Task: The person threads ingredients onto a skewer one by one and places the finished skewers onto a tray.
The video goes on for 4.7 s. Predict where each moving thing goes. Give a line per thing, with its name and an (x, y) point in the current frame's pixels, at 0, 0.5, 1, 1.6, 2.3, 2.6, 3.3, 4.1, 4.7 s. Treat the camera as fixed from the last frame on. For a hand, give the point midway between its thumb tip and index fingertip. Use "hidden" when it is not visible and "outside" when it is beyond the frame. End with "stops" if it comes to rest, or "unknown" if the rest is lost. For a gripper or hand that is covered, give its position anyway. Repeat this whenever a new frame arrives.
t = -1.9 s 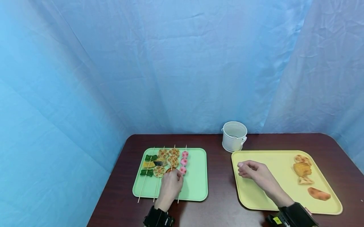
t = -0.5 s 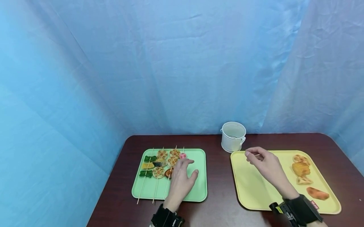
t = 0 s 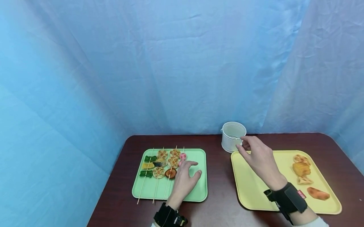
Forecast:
bamboo skewer: hidden (232, 137) (238, 138) (263, 141) (232, 145) (222, 149) (213, 153) (200, 148) (198, 149)
left hand: (200, 167) (198, 168) (199, 167) (200, 165) (210, 157) (212, 151) (210, 152) (207, 152) (203, 152)
right hand: (240, 143) (236, 139) (244, 140) (263, 141) (249, 152) (240, 154) (233, 157) (226, 164) (223, 166)

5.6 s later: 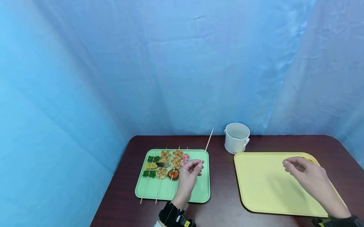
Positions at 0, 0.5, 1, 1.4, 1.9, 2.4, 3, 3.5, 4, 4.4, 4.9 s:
bamboo skewer: (205, 152) (206, 155) (206, 156) (206, 156) (206, 156) (208, 158) (215, 164) (224, 170) (229, 177) stops
orange-brown chicken wing: (323, 197) (323, 197) (322, 195) (321, 193) (321, 193) (323, 186) (288, 169) (262, 167) (252, 161) (249, 161) (249, 160)
left hand: (204, 163) (202, 165) (200, 167) (200, 167) (201, 168) (203, 169) (209, 174) (214, 179) (218, 183) stops
right hand: (283, 162) (302, 173) (314, 192) (318, 195) (318, 195) (312, 187) (283, 165) (260, 161) (254, 157) stops

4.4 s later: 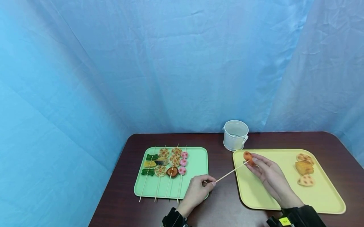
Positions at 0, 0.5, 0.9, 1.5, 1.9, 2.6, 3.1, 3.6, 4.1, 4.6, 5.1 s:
bamboo skewer: (227, 175) (227, 175) (227, 174) (229, 173) (230, 172) (234, 168) (232, 167) (227, 165) (225, 165) stops
orange-brown chicken wing: (249, 158) (249, 158) (248, 158) (241, 161) (234, 165) (228, 170) (226, 172) (219, 172) (216, 172) stops
left hand: (216, 182) (216, 183) (217, 182) (220, 183) (224, 181) (227, 178) (225, 177) (219, 177) (216, 177) stops
right hand: (252, 155) (252, 156) (250, 157) (243, 160) (237, 163) (230, 170) (232, 168) (262, 158) (286, 162) (297, 172) (297, 178)

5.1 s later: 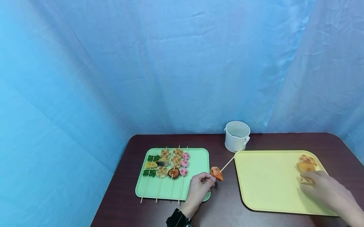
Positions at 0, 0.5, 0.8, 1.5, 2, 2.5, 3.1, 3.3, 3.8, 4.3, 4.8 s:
bamboo skewer: (225, 167) (225, 167) (225, 167) (225, 167) (227, 170) (228, 171) (231, 174) stops
orange-brown chicken wing: (216, 173) (216, 173) (216, 173) (216, 173) (218, 175) (218, 176) (222, 179) stops
half lotus root slice: (307, 181) (305, 179) (306, 178) (291, 169) (272, 168) (261, 165) (257, 161) (257, 159) (255, 157) (253, 157) (250, 158)
left hand: (216, 179) (216, 179) (216, 178) (216, 179) (217, 181) (219, 182) (222, 185) stops
right hand: (300, 179) (302, 180) (301, 177) (289, 166) (274, 164) (265, 161) (260, 158) (261, 157) (259, 156) (258, 157) (253, 159)

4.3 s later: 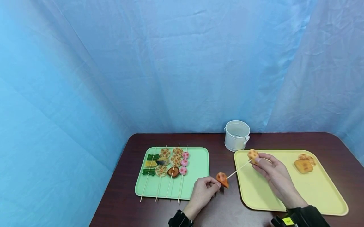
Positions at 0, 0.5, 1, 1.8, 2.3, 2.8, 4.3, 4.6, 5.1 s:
bamboo skewer: (231, 175) (232, 175) (233, 173) (233, 173) (233, 173) (231, 173) (226, 170) stops
half lotus root slice: (253, 156) (250, 158) (245, 160) (235, 168) (232, 171) (231, 172) (224, 169) stops
right hand: (258, 156) (253, 158) (249, 162) (238, 170) (235, 173) (242, 167) (299, 156) (296, 159) (299, 160)

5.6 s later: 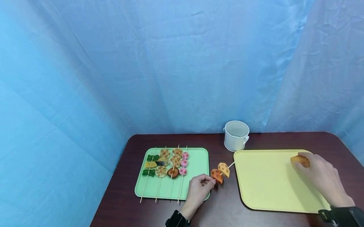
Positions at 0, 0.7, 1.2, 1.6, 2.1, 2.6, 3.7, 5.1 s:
bamboo skewer: (225, 170) (226, 170) (227, 170) (229, 171) stops
orange-brown chicken wing: (217, 176) (217, 176) (218, 177) (219, 178) (221, 180) stops
half lotus root slice: (224, 169) (224, 169) (226, 170) (227, 171) (229, 173) stops
golden yellow food chunk: (300, 161) (278, 161) (265, 162) (261, 160) (258, 158) (257, 156) (241, 166) (236, 167)
left hand: (216, 181) (216, 181) (217, 182) (219, 182) (221, 185) (221, 186) (222, 185) (220, 183)
right hand: (295, 158) (279, 157) (267, 158) (264, 158) (261, 158) (260, 156) (245, 165) (242, 165)

